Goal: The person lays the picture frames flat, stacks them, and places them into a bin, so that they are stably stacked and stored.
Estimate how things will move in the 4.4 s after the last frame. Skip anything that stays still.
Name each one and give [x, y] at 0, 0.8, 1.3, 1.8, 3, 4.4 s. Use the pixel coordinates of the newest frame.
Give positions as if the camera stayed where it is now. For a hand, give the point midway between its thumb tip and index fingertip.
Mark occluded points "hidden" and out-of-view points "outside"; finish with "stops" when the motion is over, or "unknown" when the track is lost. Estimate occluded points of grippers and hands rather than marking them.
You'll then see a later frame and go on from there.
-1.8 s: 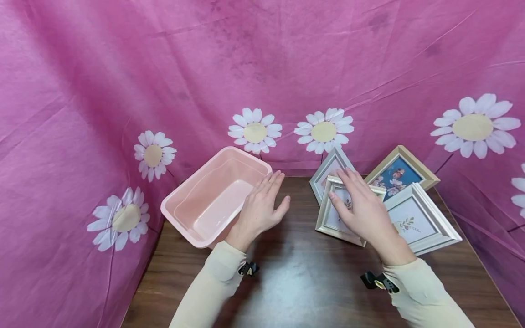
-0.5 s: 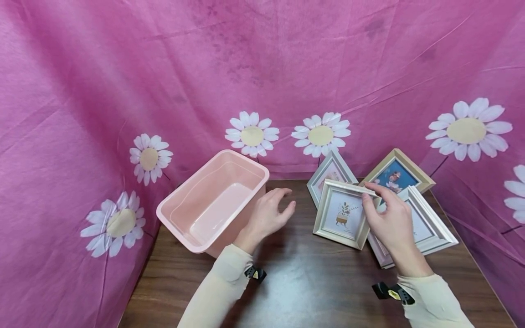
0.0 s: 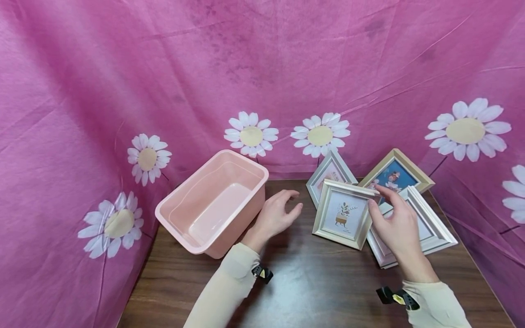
left hand: [306, 201] [315, 207] [319, 207] [324, 208] [327, 213] [319, 218]
right hand: [383, 195] [388, 196] [391, 199] [390, 202] [390, 209] [383, 207]

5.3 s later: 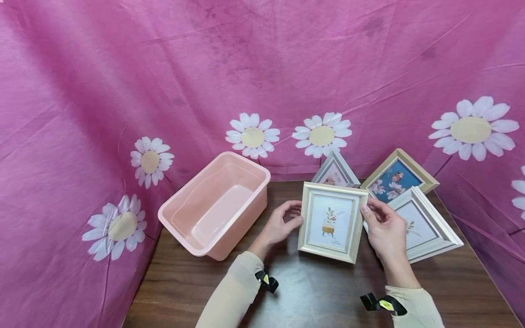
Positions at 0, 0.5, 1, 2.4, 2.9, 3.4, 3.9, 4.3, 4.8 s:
cream picture frame with potted plant print: [331, 223] [324, 222] [318, 221] [320, 217] [319, 216] [318, 216] [315, 217] [313, 218] [311, 219]
left hand: [309, 213] [302, 211] [300, 213] [295, 225] [294, 233] [292, 238] [290, 241] [287, 239] [282, 238]
right hand: [371, 203] [364, 201] [357, 199] stops

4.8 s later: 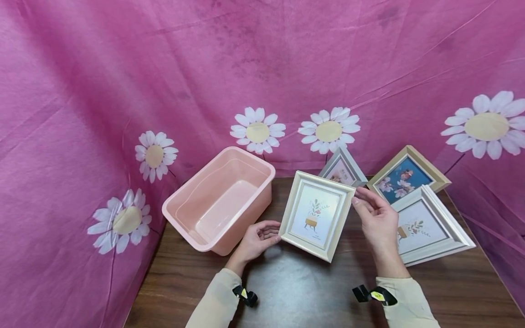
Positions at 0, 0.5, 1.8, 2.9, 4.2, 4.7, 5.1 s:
cream picture frame with potted plant print: [316, 217] [314, 219] [314, 221] [315, 227] [313, 232] stops
left hand: [286, 235] [282, 234] [275, 226] [278, 217] [282, 215] [285, 216] [287, 216]
right hand: [364, 194] [363, 195] [366, 214] [368, 234] [362, 252] [360, 256] [359, 258]

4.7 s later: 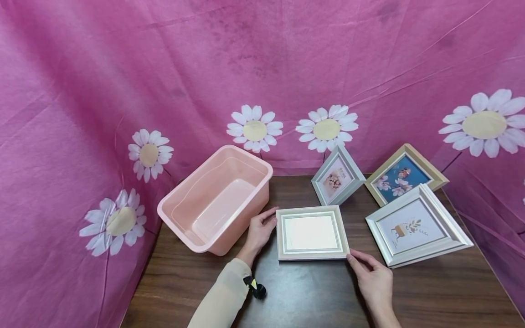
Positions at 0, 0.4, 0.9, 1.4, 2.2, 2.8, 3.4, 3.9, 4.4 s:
left hand: [282, 215] [284, 215] [285, 215] [285, 215] [284, 214] [284, 213] [287, 209] [290, 206] [296, 203]
right hand: [358, 255] [357, 257] [356, 257] [355, 256] [356, 255] [358, 246] [364, 222] [369, 196] [364, 185]

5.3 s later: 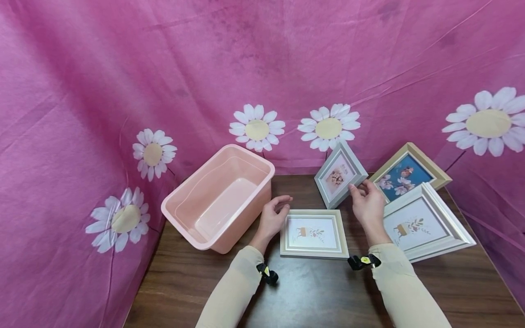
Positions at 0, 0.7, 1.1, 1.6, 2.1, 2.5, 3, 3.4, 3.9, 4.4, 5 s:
gray-green picture frame with bouquet print: [340, 175] [341, 173] [342, 174] [343, 174] [340, 178] [334, 183] [328, 184] [325, 187] [323, 189] stops
right hand: [363, 183] [370, 178] [373, 179] [377, 178] [377, 174] [373, 173] [367, 173] [364, 174] [362, 175] stops

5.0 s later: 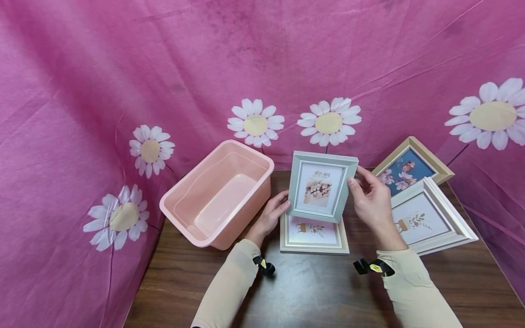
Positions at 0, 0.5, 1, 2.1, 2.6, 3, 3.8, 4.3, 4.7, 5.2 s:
left hand: [297, 198] [298, 202] [293, 189] [296, 194] [296, 196] [299, 205] [295, 209] [289, 209] [286, 208] [282, 207]
right hand: [359, 172] [359, 172] [357, 174] [357, 176] [360, 175] [364, 174] [363, 175] [366, 173] [368, 174] [368, 177]

